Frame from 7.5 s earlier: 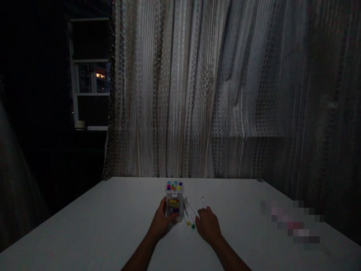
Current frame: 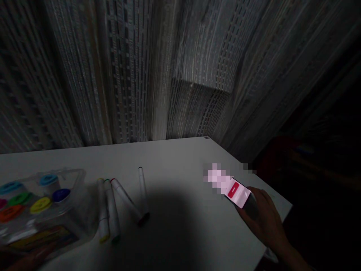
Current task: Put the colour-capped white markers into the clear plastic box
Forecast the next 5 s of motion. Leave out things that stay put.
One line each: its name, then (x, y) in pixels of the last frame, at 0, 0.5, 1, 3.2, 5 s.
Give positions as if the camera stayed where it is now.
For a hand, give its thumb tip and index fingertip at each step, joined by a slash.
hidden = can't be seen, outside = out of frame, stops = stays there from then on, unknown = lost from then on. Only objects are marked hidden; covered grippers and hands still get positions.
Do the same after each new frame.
red-capped white marker: (127, 201) (127, 201) (127, 201) (123, 188) (129, 202)
black-capped white marker: (144, 193) (144, 193) (144, 193) (130, 185) (135, 196)
smartphone with pink screen: (230, 187) (227, 184) (227, 174) (237, 182) (237, 182)
right hand: (239, 204)/(244, 189) (235, 196)/(244, 182) (233, 185)/(242, 174) (129, 192)/(134, 183) (132, 189)/(135, 185)

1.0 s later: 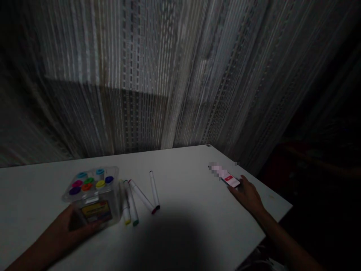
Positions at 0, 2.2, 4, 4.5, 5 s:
red-capped white marker: (142, 196) (139, 186) (144, 198) stops
black-capped white marker: (155, 190) (144, 185) (148, 194) stops
smartphone with pink screen: (225, 175) (231, 180) stops
right hand: (231, 185)/(240, 175) (144, 189)/(147, 183) (146, 187)/(148, 185) (146, 182)/(148, 181) (146, 186)/(145, 184)

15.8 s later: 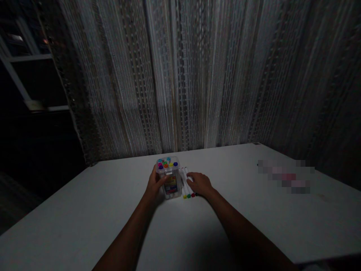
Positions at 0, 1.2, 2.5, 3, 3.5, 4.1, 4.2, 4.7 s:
left hand: (169, 175)/(166, 165) (169, 172)/(160, 157) (171, 175)/(160, 156) (171, 177)/(168, 166) (170, 177)/(169, 168) (167, 168)/(160, 157) (167, 166)/(161, 157) (160, 163)/(161, 157)

